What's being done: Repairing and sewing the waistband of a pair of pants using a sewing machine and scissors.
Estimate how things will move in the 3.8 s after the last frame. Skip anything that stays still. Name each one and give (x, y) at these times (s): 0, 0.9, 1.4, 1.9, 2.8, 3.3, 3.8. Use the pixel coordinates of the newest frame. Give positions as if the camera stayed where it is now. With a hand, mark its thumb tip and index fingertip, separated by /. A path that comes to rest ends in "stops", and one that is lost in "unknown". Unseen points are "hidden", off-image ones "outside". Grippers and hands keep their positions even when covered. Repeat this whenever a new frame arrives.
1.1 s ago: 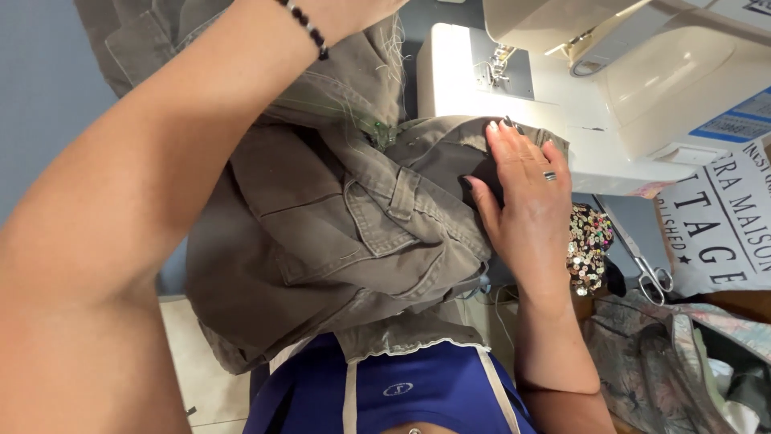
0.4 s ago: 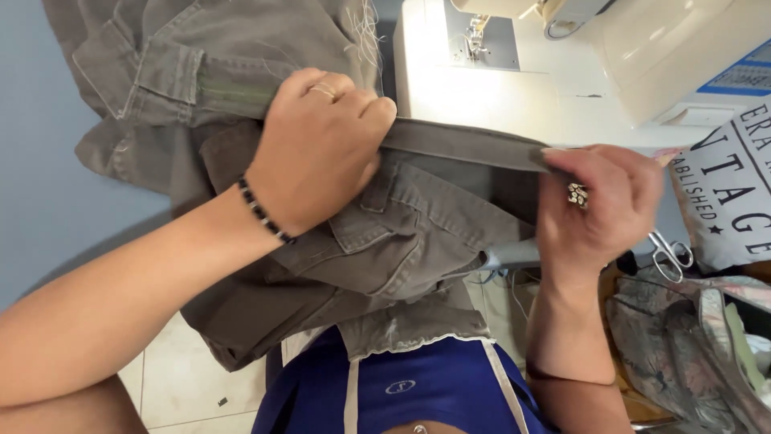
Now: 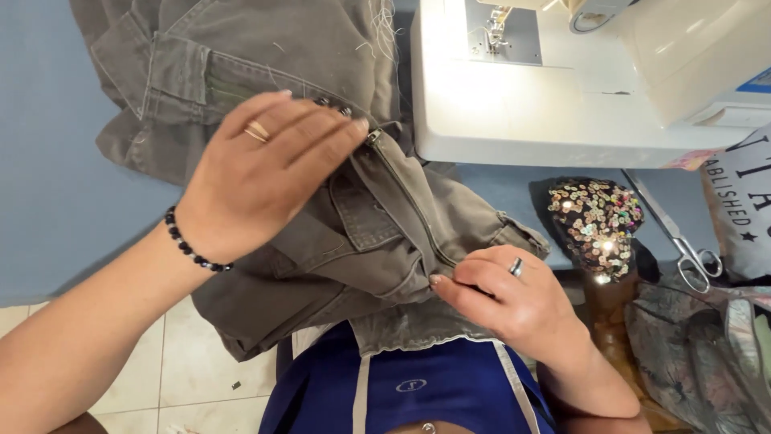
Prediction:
gray-olive cargo pants: (313, 169) (305, 169) (284, 166) (286, 172) (304, 165) (318, 149) (318, 158)
left hand: (326, 133)/(361, 128) (308, 117)/(261, 110) (322, 115)/(282, 123) (308, 193)/(299, 194) outside outside unknown
right hand: (442, 279)/(445, 280) (484, 216)/(466, 213) (496, 247)/(468, 220) (456, 268)/(491, 282) (462, 265)/(485, 286) (466, 264)/(486, 282) (466, 260)/(493, 274)

